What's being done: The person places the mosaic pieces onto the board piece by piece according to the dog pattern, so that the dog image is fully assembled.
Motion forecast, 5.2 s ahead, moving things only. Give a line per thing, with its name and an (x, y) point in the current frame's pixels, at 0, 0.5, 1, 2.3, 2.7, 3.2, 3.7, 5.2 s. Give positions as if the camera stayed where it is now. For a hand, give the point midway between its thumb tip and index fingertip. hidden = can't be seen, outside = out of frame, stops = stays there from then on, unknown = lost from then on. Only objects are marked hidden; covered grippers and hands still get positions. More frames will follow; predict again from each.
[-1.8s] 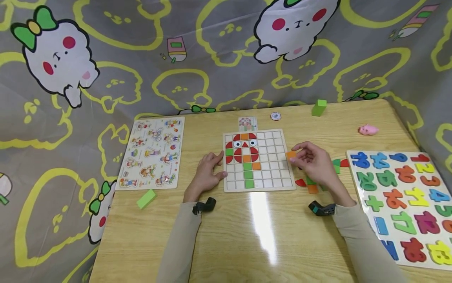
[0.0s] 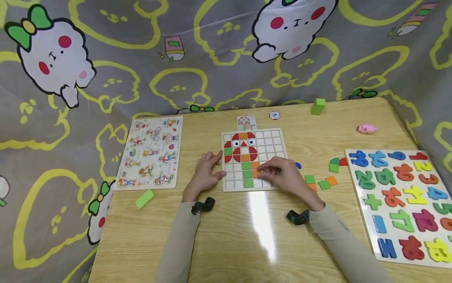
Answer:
orange square tile: (312, 187) (312, 187) (310, 182) (304, 170) (264, 174) (264, 166) stops
green square tile: (310, 179) (310, 179) (310, 173) hidden (311, 164) stops
right hand: (269, 172) (315, 177) (315, 174) (307, 169) (271, 175) (270, 166) (270, 165) (336, 180)

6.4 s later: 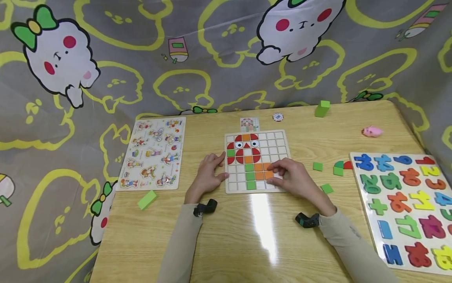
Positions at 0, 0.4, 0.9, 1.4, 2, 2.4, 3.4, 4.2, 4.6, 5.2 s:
dark green quarter-circle tile: (339, 164) (339, 164) (338, 164) (337, 163) (314, 161) (308, 152) (277, 166) stops
green square tile: (338, 171) (338, 171) (338, 171) (338, 171) (338, 171) (338, 171) hidden hidden (332, 175) (324, 174)
right hand: (275, 175) (275, 175) (334, 160) (343, 161) (324, 162) (315, 153) (285, 166) (311, 160) (335, 173) (328, 172)

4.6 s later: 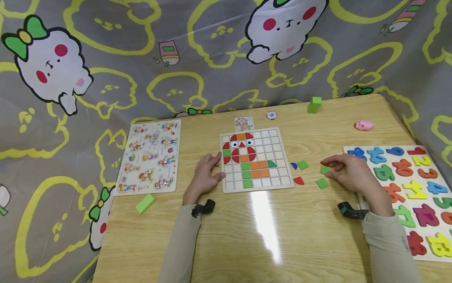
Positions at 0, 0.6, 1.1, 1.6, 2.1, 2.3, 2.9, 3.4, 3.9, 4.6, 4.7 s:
green square tile: (325, 170) (318, 169) (298, 161) (275, 169) stops
green square tile: (323, 183) (323, 183) (323, 183) hidden hidden hidden (321, 182) (319, 181) (292, 169) (276, 179) (276, 179)
right hand: (329, 168) (322, 168) (305, 158) (283, 169) (281, 172) (286, 171) (322, 181) (322, 179) (297, 170) (281, 180) (282, 180)

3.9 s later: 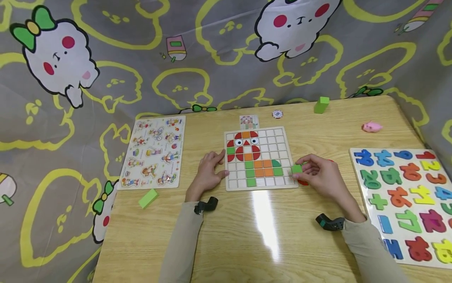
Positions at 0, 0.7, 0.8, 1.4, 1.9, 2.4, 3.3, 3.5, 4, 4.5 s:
green square tile: (297, 169) (280, 179) stops
red quarter-circle tile: (329, 163) (329, 163) (329, 163) (329, 163) hidden hidden (326, 161) (323, 157) (311, 144) (307, 150)
right hand: (302, 170) (286, 180) (286, 180) (286, 181) (314, 164) (312, 165) (329, 162) (327, 157) (315, 143) (311, 150)

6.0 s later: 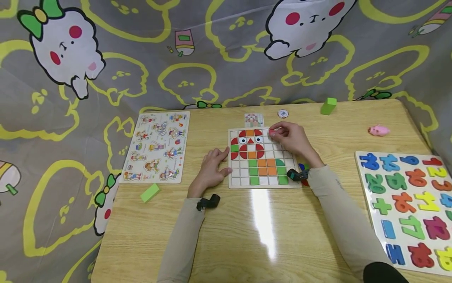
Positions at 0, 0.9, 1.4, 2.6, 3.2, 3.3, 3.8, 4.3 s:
green square tile: (312, 167) (312, 167) (312, 167) (279, 138) (269, 146) stops
right hand: (278, 132) (274, 139) (310, 153) (286, 140) (278, 146) (278, 146) (300, 149) (313, 184)

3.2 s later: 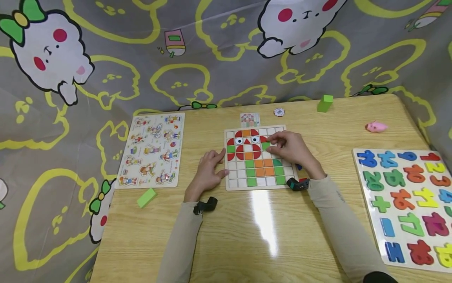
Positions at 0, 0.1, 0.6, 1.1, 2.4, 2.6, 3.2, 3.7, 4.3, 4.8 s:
red quarter-circle tile: (304, 182) (304, 182) (304, 182) (305, 183) (268, 152) stops
small blue semicircle tile: (299, 167) (299, 167) (299, 167) (299, 167) hidden hidden hidden (299, 165) (298, 152) (288, 161)
right hand: (274, 146) (274, 146) (297, 148) (311, 184) (276, 153) (275, 154) (285, 149) (305, 166) (304, 153) (294, 161)

